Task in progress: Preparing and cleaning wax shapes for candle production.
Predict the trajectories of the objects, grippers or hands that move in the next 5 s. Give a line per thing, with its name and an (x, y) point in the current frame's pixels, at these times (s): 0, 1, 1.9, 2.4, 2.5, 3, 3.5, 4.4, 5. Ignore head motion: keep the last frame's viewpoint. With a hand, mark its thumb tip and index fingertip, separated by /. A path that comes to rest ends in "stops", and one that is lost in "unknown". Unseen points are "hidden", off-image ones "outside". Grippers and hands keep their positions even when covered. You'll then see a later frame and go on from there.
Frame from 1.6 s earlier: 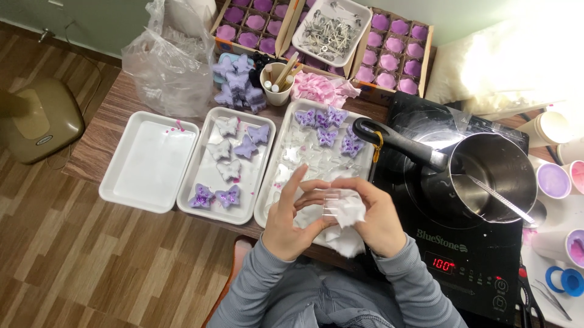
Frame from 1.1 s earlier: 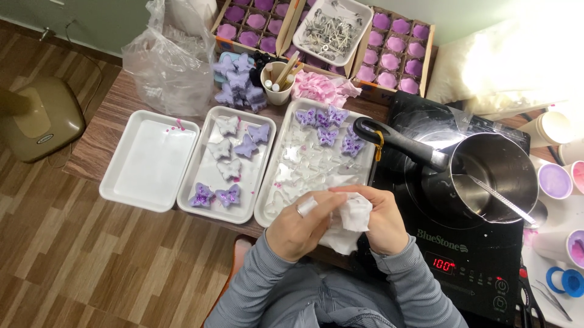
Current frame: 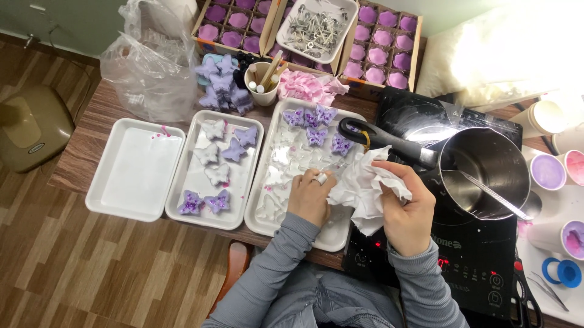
crumpled white paper towel: (365, 189) (322, 206) (309, 198) (302, 124) (306, 113) (327, 139) (358, 175) (562, 243) (471, 213)
steel saucepan with black handle: (481, 173) (481, 173) (481, 173) (481, 173) (481, 173) (481, 173) (481, 173) (481, 173) (455, 146)
left hand: (322, 198)/(334, 181) (312, 207)/(319, 179) (295, 201)/(293, 182) (301, 148)/(297, 115) (303, 129)/(298, 103) (324, 150)/(318, 131) (354, 187)/(354, 170) (391, 158)/(398, 139) (380, 143)/(364, 122)
right hand: (383, 182)/(376, 165) (336, 219)/(324, 201) (326, 198)/(318, 185) (322, 137)/(317, 121) (327, 123)/(322, 107) (347, 142)/(334, 120) (375, 189)/(372, 167) (570, 246)/(579, 244) (470, 233)/(472, 206)

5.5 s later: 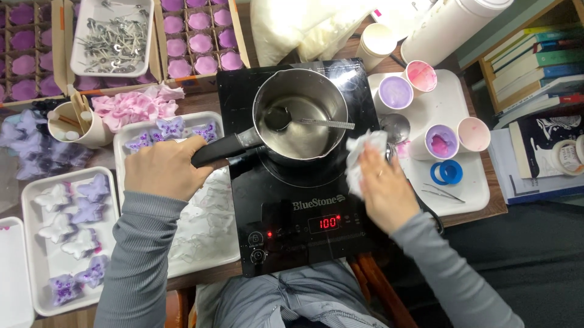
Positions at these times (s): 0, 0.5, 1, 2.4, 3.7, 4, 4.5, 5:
crumpled white paper towel: (364, 159) (361, 151) (359, 96) (292, 203) (325, 205) (306, 213) (229, 188) (183, 98)
left hand: (227, 164)/(201, 148) (231, 171)/(205, 160) (230, 174)/(203, 162) (233, 173)/(213, 154) (286, 233)/(274, 207) (290, 227)/(282, 194) (233, 224)/(213, 173) (171, 107)/(166, 98)
right hand: (362, 183)/(360, 155) (358, 178)/(359, 153) (352, 134)/(350, 103) (294, 229)/(296, 201) (326, 208)/(318, 190) (297, 233)/(307, 193) (249, 186)/(235, 169) (198, 93)/(192, 86)

